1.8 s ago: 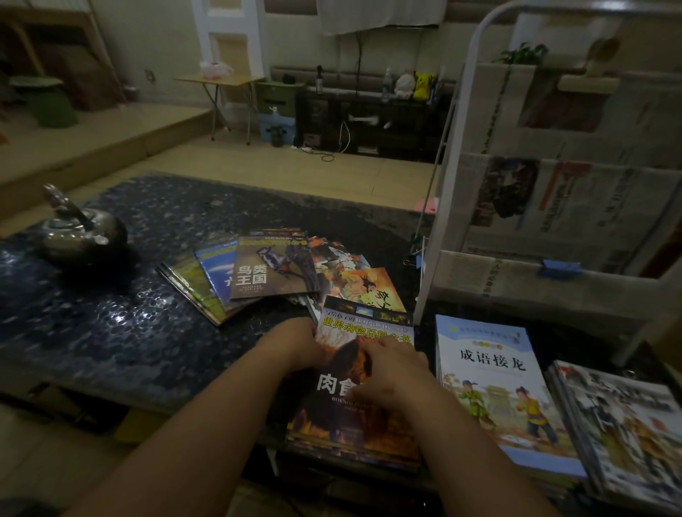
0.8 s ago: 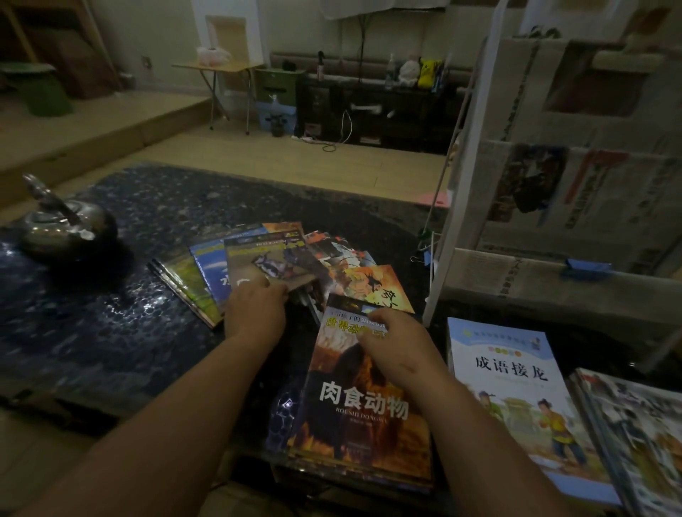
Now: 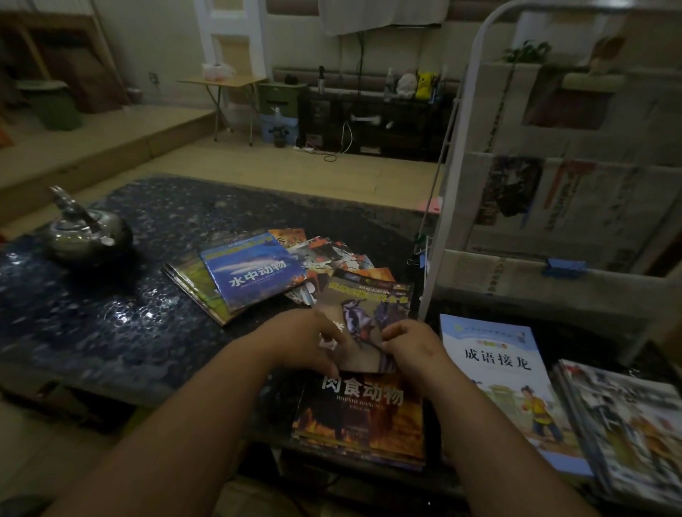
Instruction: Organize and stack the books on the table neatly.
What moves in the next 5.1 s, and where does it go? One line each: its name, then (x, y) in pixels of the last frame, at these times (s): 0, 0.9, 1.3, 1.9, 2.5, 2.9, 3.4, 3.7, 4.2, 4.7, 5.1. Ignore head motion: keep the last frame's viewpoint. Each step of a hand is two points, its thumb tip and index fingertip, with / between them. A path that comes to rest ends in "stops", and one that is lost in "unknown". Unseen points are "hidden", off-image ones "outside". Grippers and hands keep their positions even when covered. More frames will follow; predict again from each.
brown bird book: (360, 322) (351, 377) (355, 379) (354, 382) (354, 382) (354, 382) (354, 382) (354, 382) (354, 382) hidden hidden
blue aquatic animals book: (253, 269) (253, 269) (253, 269) (253, 269) (258, 261) (268, 256) (350, 305) (359, 334) (358, 358) (359, 370) (359, 374)
left hand: (338, 370)/(344, 338) (322, 340)/(313, 343) (322, 343)/(308, 350) (300, 307)/(289, 283) (266, 303)/(265, 277) (276, 289)/(283, 277) (345, 346)/(344, 335) (313, 321)/(312, 308) (308, 359)/(314, 338) (319, 346)/(312, 348) (317, 348)/(313, 348)
right hand: (385, 342)/(378, 338) (346, 382)/(359, 337) (349, 387)/(359, 344) (360, 340)/(365, 325) (353, 325)/(362, 309) (358, 319)/(362, 307) (391, 320)/(382, 324) (391, 362)/(400, 341) (344, 368)/(358, 332) (344, 377)/(360, 339) (344, 382)/(361, 345)

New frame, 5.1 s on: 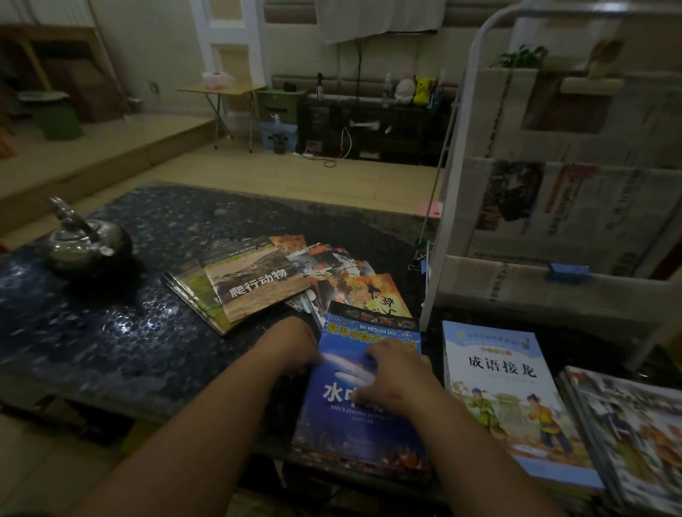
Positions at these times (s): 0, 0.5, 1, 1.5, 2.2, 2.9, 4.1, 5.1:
tan reptile book: (255, 277) (255, 277) (253, 276) (275, 272) (346, 318) (351, 344) (365, 382) (358, 389)
left hand: (319, 357)/(314, 357) (301, 321)/(298, 309) (263, 315)/(267, 280) (278, 306)/(291, 295) (320, 324)/(324, 313) (312, 358)/(311, 320) (320, 361)/(314, 358) (261, 319)/(252, 295)
right hand: (347, 392)/(362, 353) (353, 348)/(366, 327) (355, 328)/(360, 316) (355, 327)/(360, 316) (396, 345)/(383, 343) (353, 369)/(364, 329) (352, 393)/(372, 346) (344, 337)/(356, 319)

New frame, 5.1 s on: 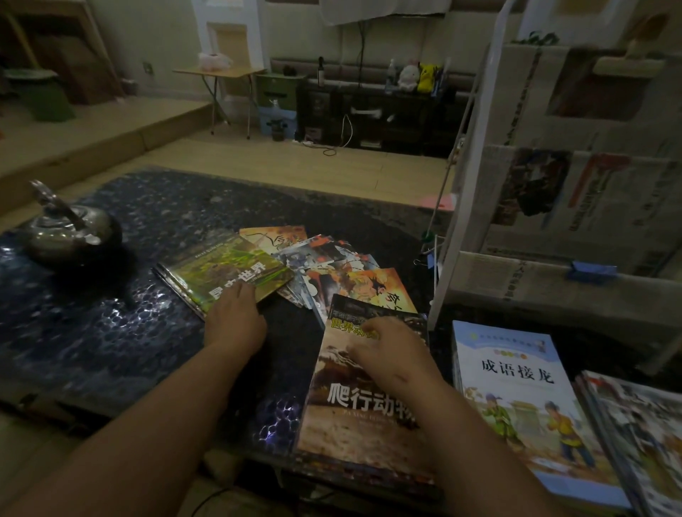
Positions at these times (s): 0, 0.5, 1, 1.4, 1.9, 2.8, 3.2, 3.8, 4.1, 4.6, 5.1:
green insect book: (225, 273) (225, 275) (316, 288) (358, 313) (352, 321) (367, 374) (368, 385) (368, 387) stops
tan reptile book: hidden (223, 280) (223, 280) (223, 280) (223, 280) (223, 280) (223, 280) (223, 280) (223, 280) (223, 280) (246, 275)
left hand: (259, 315)/(250, 289) (250, 301)/(252, 298) (326, 314)/(334, 296) (338, 341)/(345, 328) (299, 321)/(298, 300) (320, 345)/(319, 339) (324, 357)/(321, 346) (324, 342)/(320, 345) (310, 318)/(307, 320) (260, 317)/(238, 282) (283, 296)/(279, 295)
right hand: (349, 337)/(361, 317) (349, 333)/(360, 316) (374, 338)/(395, 294) (397, 325)/(398, 344) (356, 357)/(360, 325) (362, 368)/(373, 335) (361, 383)/(375, 341) (358, 378)/(374, 341) (361, 346)/(369, 325) (355, 332)/(361, 312) (356, 331)/(360, 315)

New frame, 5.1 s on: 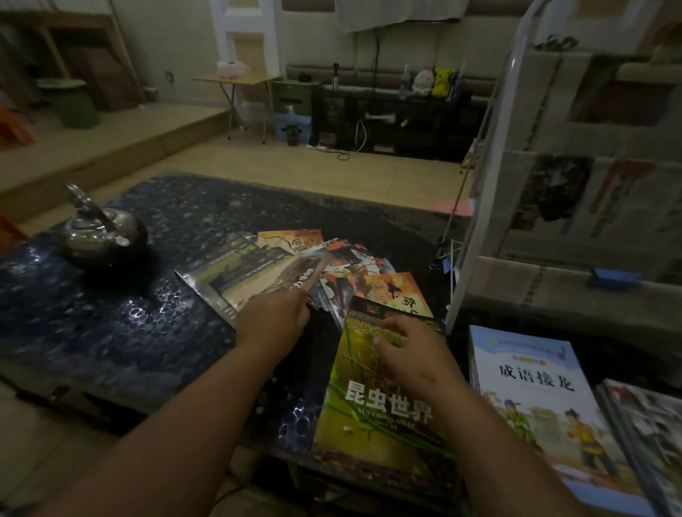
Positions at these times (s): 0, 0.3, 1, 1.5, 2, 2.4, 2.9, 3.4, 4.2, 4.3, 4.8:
tan reptile book: (269, 277) (338, 292) (373, 334) (386, 365) (393, 388) (395, 390) (395, 396) stops
brown bird book: (208, 272) (208, 272) (208, 272) (208, 272) (208, 272) (208, 272) (208, 272) (247, 278) (356, 278) (382, 294) (391, 320)
left hand: (302, 298)/(298, 297) (350, 318)/(356, 310) (338, 326)/(318, 309) (331, 353)/(335, 325) (336, 358)/(343, 336) (340, 333)/(339, 330) (296, 317)/(286, 294) (280, 315)/(267, 277) (348, 311)/(362, 288) (358, 322)/(378, 296) (348, 310)/(349, 296)
right hand: (374, 334)/(377, 318) (406, 316)/(410, 309) (412, 366)/(419, 343) (370, 376)/(386, 329) (367, 394)/(386, 345) (375, 360)/(388, 333) (381, 331)/(383, 315) (378, 328)/(381, 314) (401, 312)/(402, 305) (427, 296)/(419, 295) (418, 351)/(415, 344)

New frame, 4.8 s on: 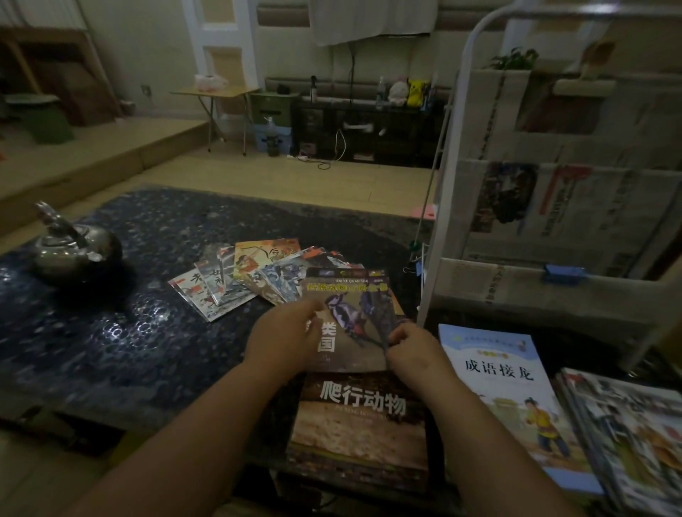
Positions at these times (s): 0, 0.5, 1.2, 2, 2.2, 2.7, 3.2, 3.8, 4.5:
brown bird book: (350, 320) (348, 362) (354, 385) (361, 390) (359, 391) (359, 385) stops
orange Kuafu storybook: (361, 290) (361, 290) (361, 290) (361, 290) (361, 290) (361, 290) (356, 279) (319, 282) (242, 373)
left hand: (320, 314)/(321, 301) (304, 369)/(306, 342) (320, 347)/(317, 333) (321, 358)/(318, 336) (321, 357)/(321, 340) (319, 292)/(317, 283) (334, 294)/(326, 279) (292, 290)/(296, 284) (214, 377)/(209, 351)
right hand: (388, 351)/(385, 344) (353, 359)/(368, 325) (338, 382)/(360, 335) (344, 398)/(360, 346) (344, 393)/(361, 345) (361, 321)/(360, 310) (360, 306)/(358, 296) (342, 305)/(340, 297) (276, 377)/(278, 373)

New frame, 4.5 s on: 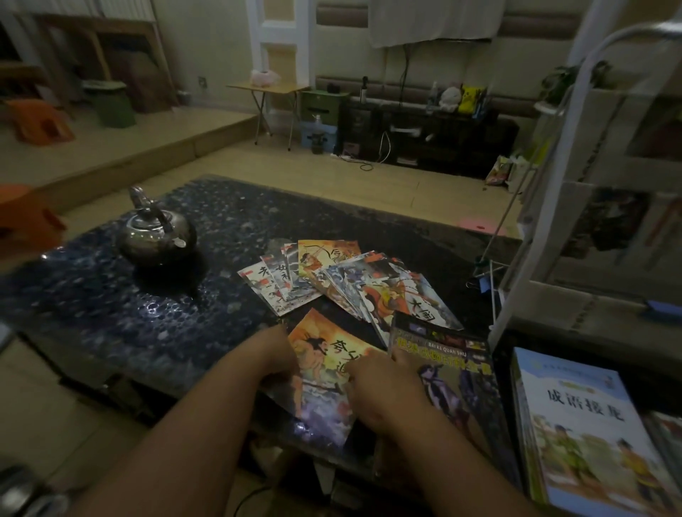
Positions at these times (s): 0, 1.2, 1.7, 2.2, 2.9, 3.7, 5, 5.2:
orange Kuafu storybook: (323, 373) (339, 397) (339, 397) (339, 397) (339, 397) hidden hidden hidden
white and red Monkey King storybook: (403, 301) (403, 301) (412, 295) (395, 282) (331, 358) (324, 385) (347, 389) (347, 389)
pale pink Snail Maiden storybook: hidden hidden hidden (421, 301) (421, 301) (421, 301) (413, 296) (406, 296)
left hand: (289, 372)/(281, 345) (369, 309)/(359, 274) (385, 297)/(379, 259) (350, 267)/(350, 265) (290, 332)/(288, 327) (295, 363)/(281, 353) (379, 301)/(366, 278) (369, 293)/(359, 278)
right hand: (351, 380)/(350, 376) (402, 332)/(397, 331) (420, 321)/(415, 314) (416, 315)/(412, 301) (357, 359)/(359, 341) (350, 401)/(352, 382) (418, 321)/(417, 305) (419, 321)/(418, 305)

